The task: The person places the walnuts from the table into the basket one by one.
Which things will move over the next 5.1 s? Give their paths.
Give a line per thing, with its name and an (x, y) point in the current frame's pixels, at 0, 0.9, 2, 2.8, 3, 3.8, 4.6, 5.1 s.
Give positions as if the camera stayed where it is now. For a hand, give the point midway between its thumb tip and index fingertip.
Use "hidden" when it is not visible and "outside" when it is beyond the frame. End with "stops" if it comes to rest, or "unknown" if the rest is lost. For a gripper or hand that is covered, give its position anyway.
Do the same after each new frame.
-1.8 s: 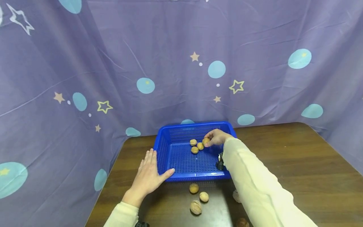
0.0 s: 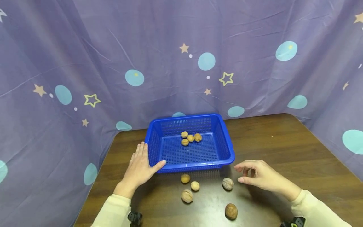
pale greyish walnut: (227, 184) (228, 184) (237, 172) (214, 141) (205, 133) (193, 134) (196, 146) (196, 146)
right hand: (233, 174) (223, 183) (231, 173) (208, 142) (199, 134) (189, 136) (192, 146) (186, 134)

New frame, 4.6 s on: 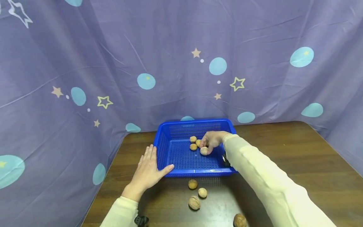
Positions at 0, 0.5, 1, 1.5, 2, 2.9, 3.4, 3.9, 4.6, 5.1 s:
dark brown walnut: (239, 221) (239, 221) (239, 221) (239, 221) (239, 221) (242, 222) (244, 210) (238, 161) (201, 138) (202, 144)
right hand: (200, 151) (195, 139) (213, 146) (242, 188) (238, 211) (236, 224) (239, 212) (230, 161) (194, 138) (194, 144)

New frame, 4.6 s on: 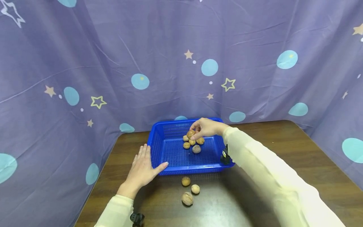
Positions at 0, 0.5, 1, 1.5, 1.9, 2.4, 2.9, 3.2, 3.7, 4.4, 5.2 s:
dark brown walnut: (191, 134) (191, 141) (189, 148) (183, 161) stops
large tan walnut: (187, 199) (187, 199) (187, 199) (187, 199) (187, 199) (187, 199) (187, 199) (187, 199) (187, 199) (186, 197) (176, 149)
right hand: (186, 137) (186, 143) (185, 151) (185, 139) (208, 138) (218, 148) (213, 147) (214, 146) unknown

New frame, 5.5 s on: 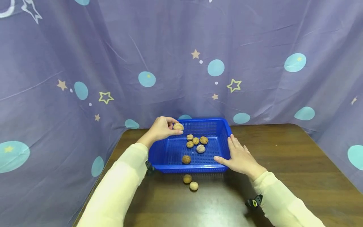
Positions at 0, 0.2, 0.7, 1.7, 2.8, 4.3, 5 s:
large tan walnut: (178, 127) (179, 120) (181, 124) (181, 143) stops
small cream walnut: (194, 186) (194, 186) (194, 186) (194, 186) (194, 186) (194, 189) (185, 150)
left hand: (177, 128) (178, 122) (180, 126) (182, 139) (188, 181) (192, 191) (183, 153)

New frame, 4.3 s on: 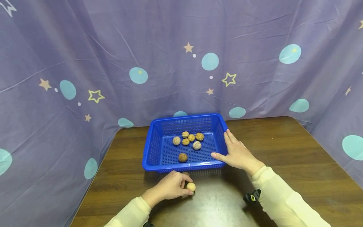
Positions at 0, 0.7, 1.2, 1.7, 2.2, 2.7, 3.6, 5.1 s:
small cream walnut: (191, 187) (180, 149) (175, 117) (179, 119) (177, 128) (179, 132) (178, 135) (178, 135)
left hand: (189, 189) (179, 152) (173, 119) (176, 120) (175, 128) (176, 133) (180, 120) (184, 179)

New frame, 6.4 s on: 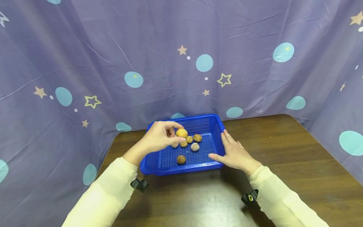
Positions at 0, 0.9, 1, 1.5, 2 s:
small orange-brown walnut: (181, 133) (174, 129) (174, 128) (177, 138) (177, 142)
left hand: (181, 136) (172, 130) (172, 130) (175, 139) (175, 140)

